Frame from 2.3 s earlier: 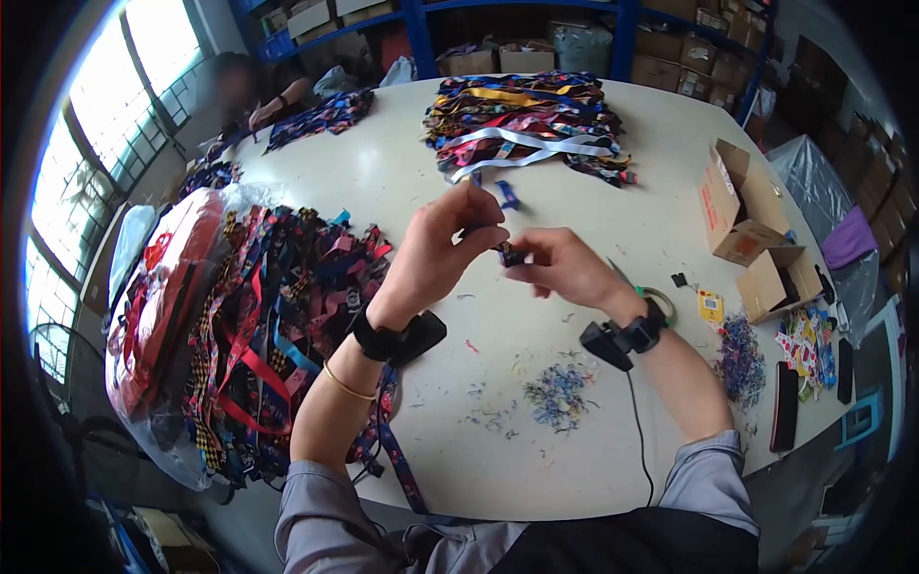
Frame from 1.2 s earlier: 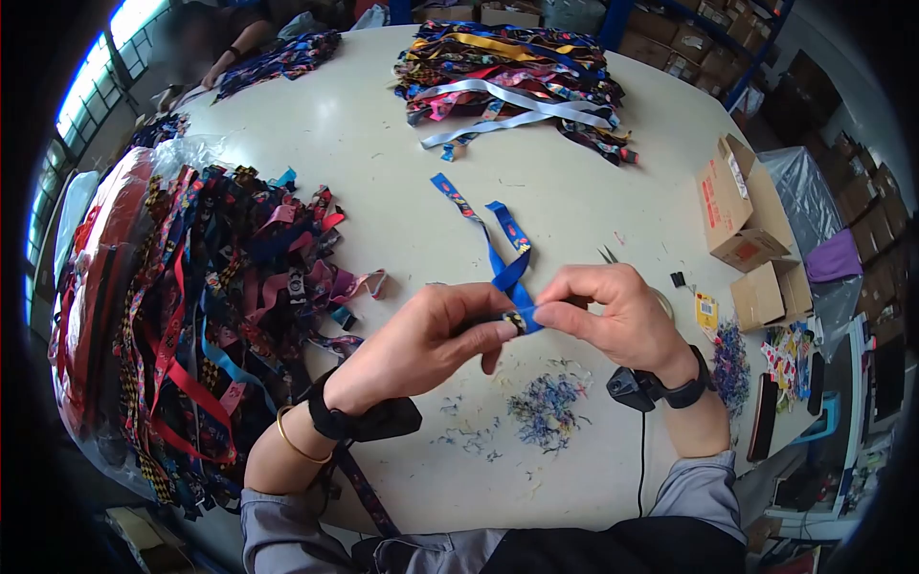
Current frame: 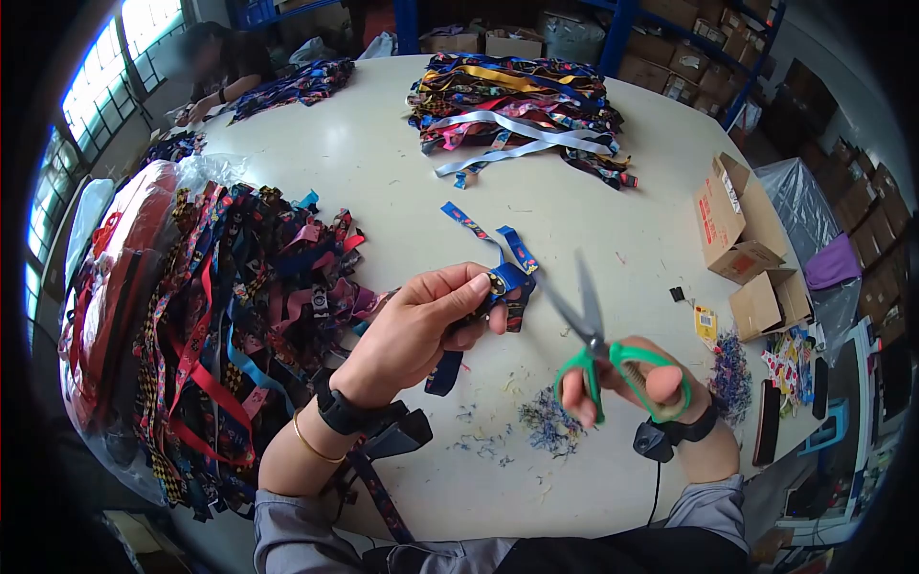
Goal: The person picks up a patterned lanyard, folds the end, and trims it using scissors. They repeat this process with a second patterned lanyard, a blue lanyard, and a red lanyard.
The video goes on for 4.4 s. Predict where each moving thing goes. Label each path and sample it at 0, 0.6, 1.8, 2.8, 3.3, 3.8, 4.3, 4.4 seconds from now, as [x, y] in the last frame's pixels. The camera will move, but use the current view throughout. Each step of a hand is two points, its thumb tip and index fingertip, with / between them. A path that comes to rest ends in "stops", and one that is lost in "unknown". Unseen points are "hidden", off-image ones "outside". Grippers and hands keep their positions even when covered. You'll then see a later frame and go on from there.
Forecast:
green-handled scissors: [597, 349] [574, 356] [566, 379] [562, 364] [585, 289] [614, 248] [577, 345] [565, 369]
blue patterned lanyard strap: [503, 268] [505, 273] [529, 289] [531, 288] [534, 306] [553, 313] [569, 313] [569, 313]
blue patterned lanyard strap: [523, 255] [523, 255] [523, 255] [523, 255] [523, 255] [523, 255] [528, 341] [517, 342]
left hand: [479, 273]/[506, 297] [485, 280]/[512, 299] [542, 359]/[525, 389] [544, 364]/[522, 390] [535, 381]/[543, 378] [478, 311]/[488, 297] [464, 263]/[480, 263] [466, 262]/[480, 262]
right hand: [685, 381]/[565, 391] [657, 364]/[561, 413] [692, 357]/[560, 437] [687, 338]/[560, 425] [582, 344]/[573, 323] [620, 276]/[636, 270] [673, 384]/[568, 398] [660, 392]/[561, 419]

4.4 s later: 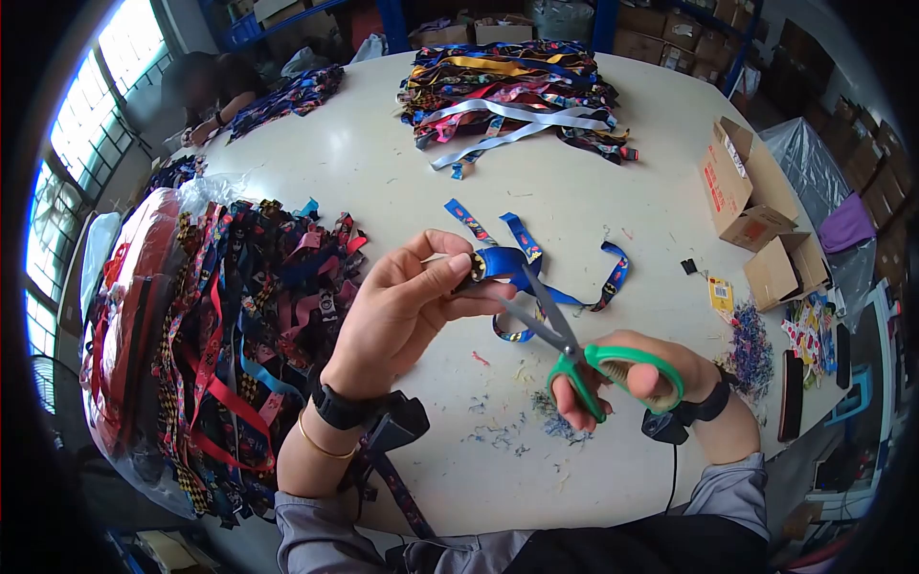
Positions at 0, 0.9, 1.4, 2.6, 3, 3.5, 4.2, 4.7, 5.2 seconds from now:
green-handled scissors: [573, 353] [583, 334] [601, 341] [599, 356] [579, 339] [660, 236] [646, 262] stops
blue patterned lanyard strap: [510, 330] [508, 334] [531, 282] [530, 288] [530, 290] [571, 317] [552, 338] [533, 360] [507, 369]
small black plastic clip: hidden hidden hidden hidden hidden hidden [546, 321] [557, 298] [568, 276]
left hand: [453, 252]/[468, 251] [500, 290]/[519, 272] [514, 312]/[523, 321] [530, 351]/[523, 374] [547, 347]/[538, 365] [523, 315]/[541, 328] [536, 328]/[522, 339] [540, 333]/[514, 341] [527, 321]/[520, 324]
right hand: [660, 375]/[565, 406] [685, 347]/[570, 399] [697, 364]/[580, 388] [716, 350]/[579, 419] [687, 310]/[566, 408] [664, 255]/[679, 254] [556, 357]/[573, 321] [539, 346]/[553, 325] [578, 292]/[586, 286]

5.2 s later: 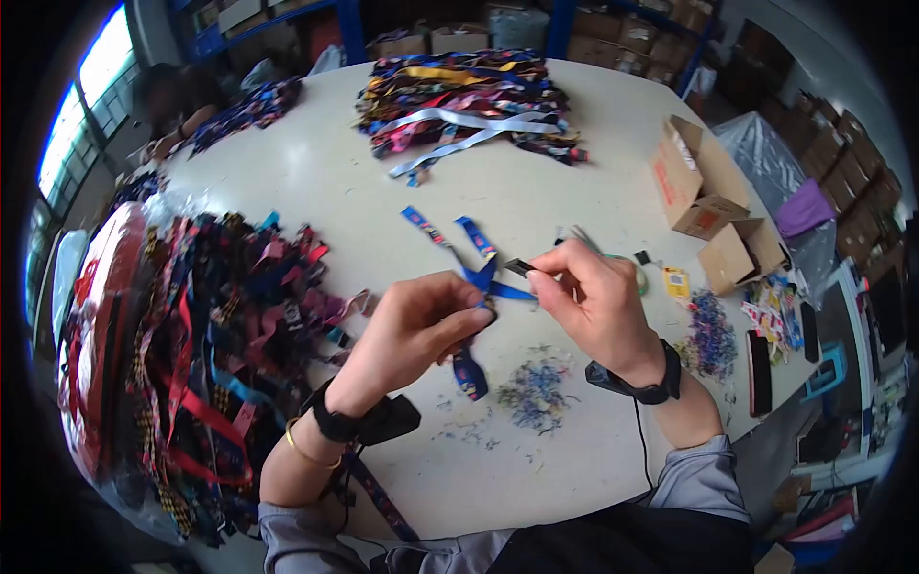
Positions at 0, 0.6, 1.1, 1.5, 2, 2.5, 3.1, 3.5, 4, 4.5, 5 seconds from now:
blue patterned lanyard strap: [468, 359] [472, 356] [471, 365] [448, 379] [450, 385] stops
left hand: [484, 312]/[478, 315] [484, 309]/[480, 322] [492, 324]/[500, 331] [491, 322]/[492, 335] [494, 329]/[494, 335] stops
right hand: [531, 282]/[538, 276] [704, 159]/[719, 136] [500, 313]/[510, 308] [512, 284]/[536, 281] [502, 320]/[512, 306] [523, 318]/[524, 304] [511, 315]/[516, 304] [513, 309]/[524, 302] [523, 309]/[518, 297] [521, 310]/[518, 300] [516, 320]/[520, 309]

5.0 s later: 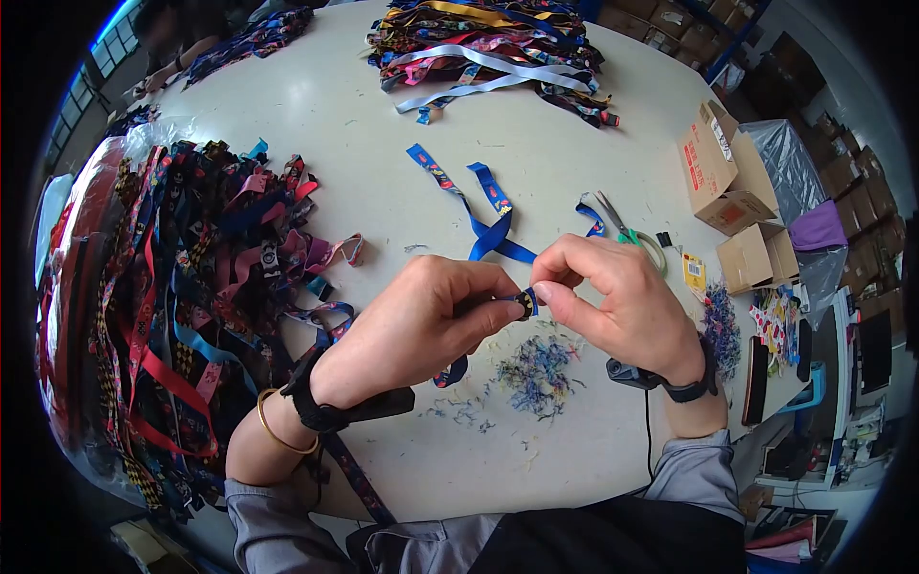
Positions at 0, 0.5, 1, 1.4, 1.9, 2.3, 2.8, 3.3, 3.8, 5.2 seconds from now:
blue patterned lanyard strap: [452, 370] [449, 370] [445, 370] [436, 372] [440, 373] [469, 367] [487, 344] [493, 343] [478, 356] [529, 236]
right hand: [544, 294]/[551, 282] [549, 301]/[563, 291] [557, 285]/[572, 279] [560, 269]/[571, 263] [539, 302]/[545, 289] [545, 292]/[554, 290] [543, 309]/[555, 278] [570, 289]/[572, 267] [546, 278]/[554, 278] [632, 208]/[616, 225]

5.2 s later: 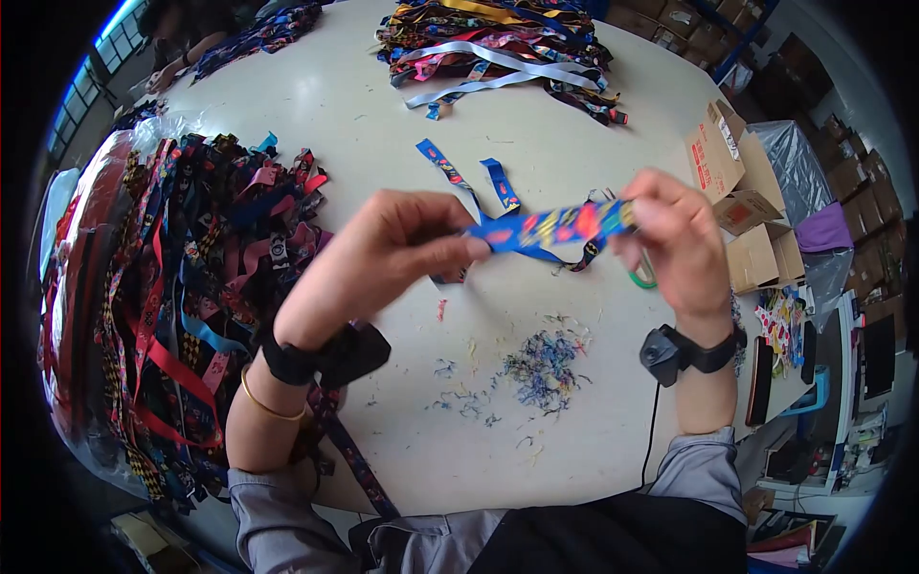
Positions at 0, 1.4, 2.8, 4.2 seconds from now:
blue patterned lanyard strap: [537, 254] [537, 254] [489, 311] [470, 320]
blue patterned lanyard strap: [538, 230] [501, 197] [402, 217] [401, 217]
left hand: [485, 249]/[477, 257] [348, 177]/[342, 130] [526, 289]/[517, 271] [517, 280]/[506, 280]
right hand: [640, 203]/[624, 220] [673, 156]/[645, 167] [548, 272]/[551, 236] [552, 287]/[569, 263]

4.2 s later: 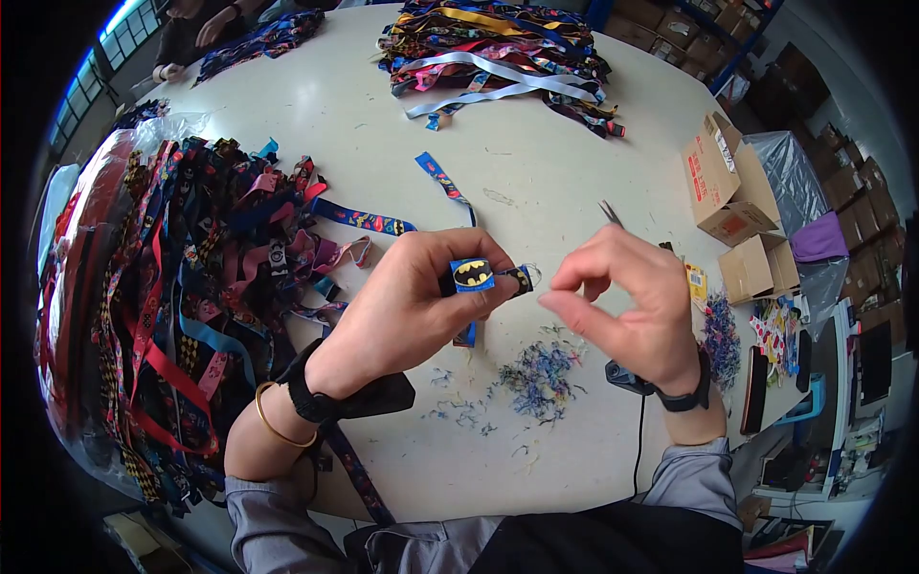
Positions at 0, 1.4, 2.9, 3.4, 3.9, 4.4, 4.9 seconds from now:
blue patterned lanyard strap: [468, 330] [473, 336] [473, 345] [470, 350] [471, 352] [469, 351] [474, 250]
left hand: [515, 292]/[504, 292] [514, 302]/[503, 301] [520, 305]/[509, 307] [514, 308]/[504, 310] [520, 312]/[507, 312] [521, 311]/[508, 311] [519, 320]/[508, 315]
right hand: [549, 299]/[566, 276] [555, 306]/[564, 298] [548, 312]/[555, 298] [559, 319]/[570, 309] [546, 309]/[553, 299] [560, 315]/[567, 308] [546, 303]/[550, 297]

